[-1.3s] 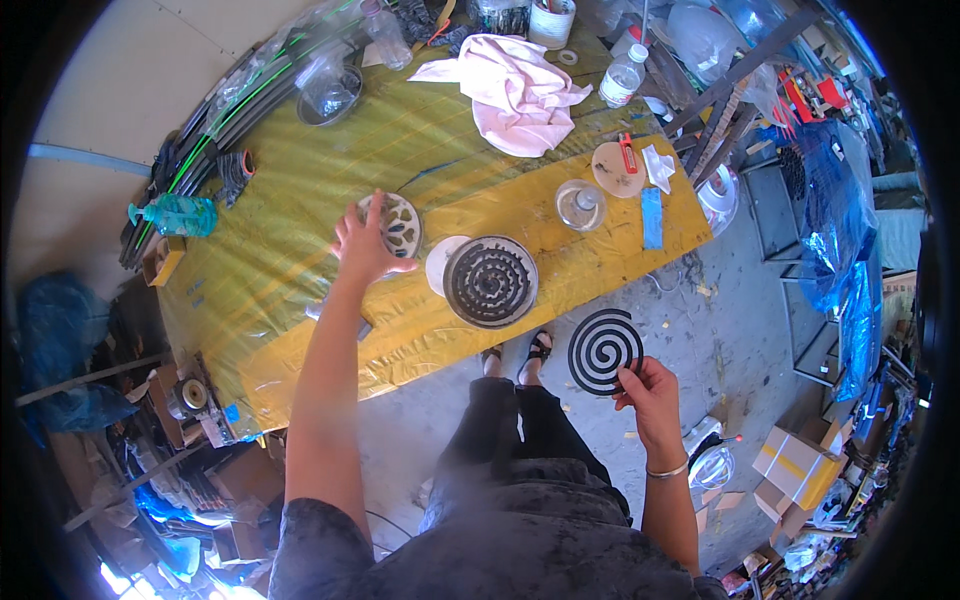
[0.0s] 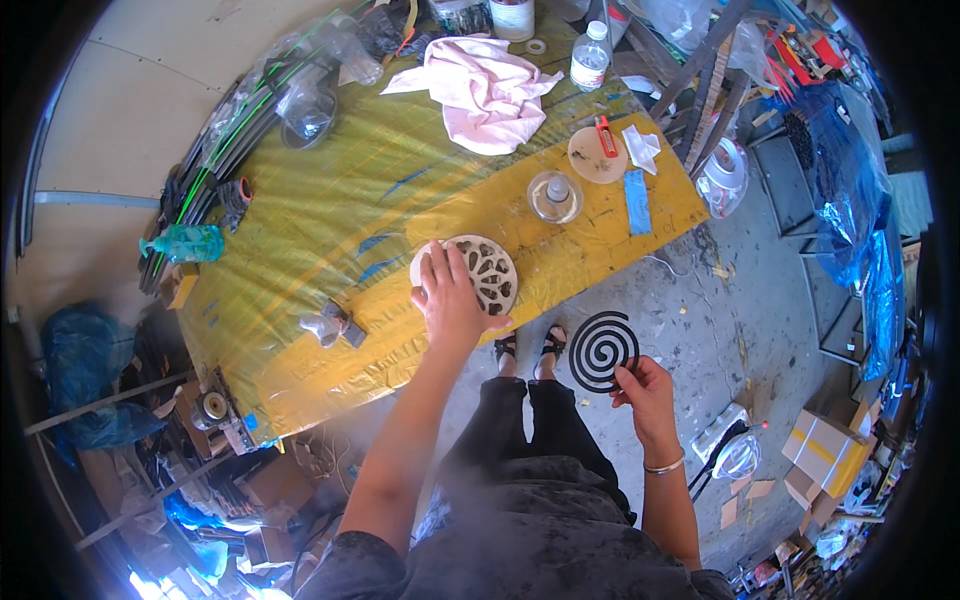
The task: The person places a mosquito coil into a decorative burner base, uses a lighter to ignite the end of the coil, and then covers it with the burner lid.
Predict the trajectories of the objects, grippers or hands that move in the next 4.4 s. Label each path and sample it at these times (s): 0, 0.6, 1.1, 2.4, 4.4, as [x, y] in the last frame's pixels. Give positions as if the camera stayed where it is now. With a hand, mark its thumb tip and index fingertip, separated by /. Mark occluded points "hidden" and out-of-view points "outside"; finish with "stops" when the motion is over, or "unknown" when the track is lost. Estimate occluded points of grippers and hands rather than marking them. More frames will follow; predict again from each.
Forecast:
round perforated burner lid: [477, 277] [471, 283] [476, 283] [416, 267] [440, 467]
round metal burner base: hidden hidden [479, 286] [419, 271] [444, 450]
black spiral mosquito coil: [605, 352] [603, 339] [520, 255] [798, 52] hidden
left hand: [502, 326]/[448, 247] [450, 294]/[411, 278] [437, 299]/[432, 292] [385, 301]/[385, 280] [466, 495]/[457, 484]
right hand: [620, 368]/[619, 372] [623, 354]/[617, 354] [548, 271]/[535, 262] [822, 50]/[807, 42] unknown

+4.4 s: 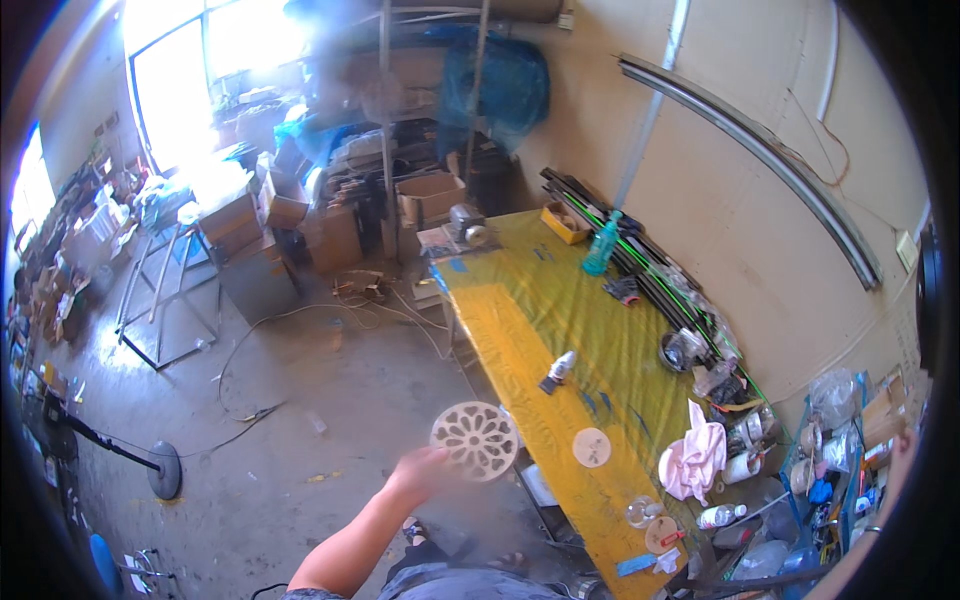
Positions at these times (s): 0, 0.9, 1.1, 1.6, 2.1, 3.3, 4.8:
round perforated burner lid: [474, 441] [231, 371] [230, 338] [318, 243] [437, 268] [468, 289] [471, 296]
round metal burner base: [475, 444] [235, 369] [234, 334] [318, 241] [435, 265] [469, 285] [470, 286]
left hand: [449, 459]/[447, 451] [213, 381]/[220, 384] [213, 343]/[219, 347] [300, 237]/[307, 240] [421, 251]/[426, 262] [457, 270]/[459, 279] [456, 272]/[460, 282]
right hand: [879, 451]/[889, 433] [521, 295]/[528, 282] [439, 255]/[445, 246] [381, 285]/[391, 285] [435, 276]/[444, 286] [465, 299]/[471, 309] [469, 299]/[475, 307]

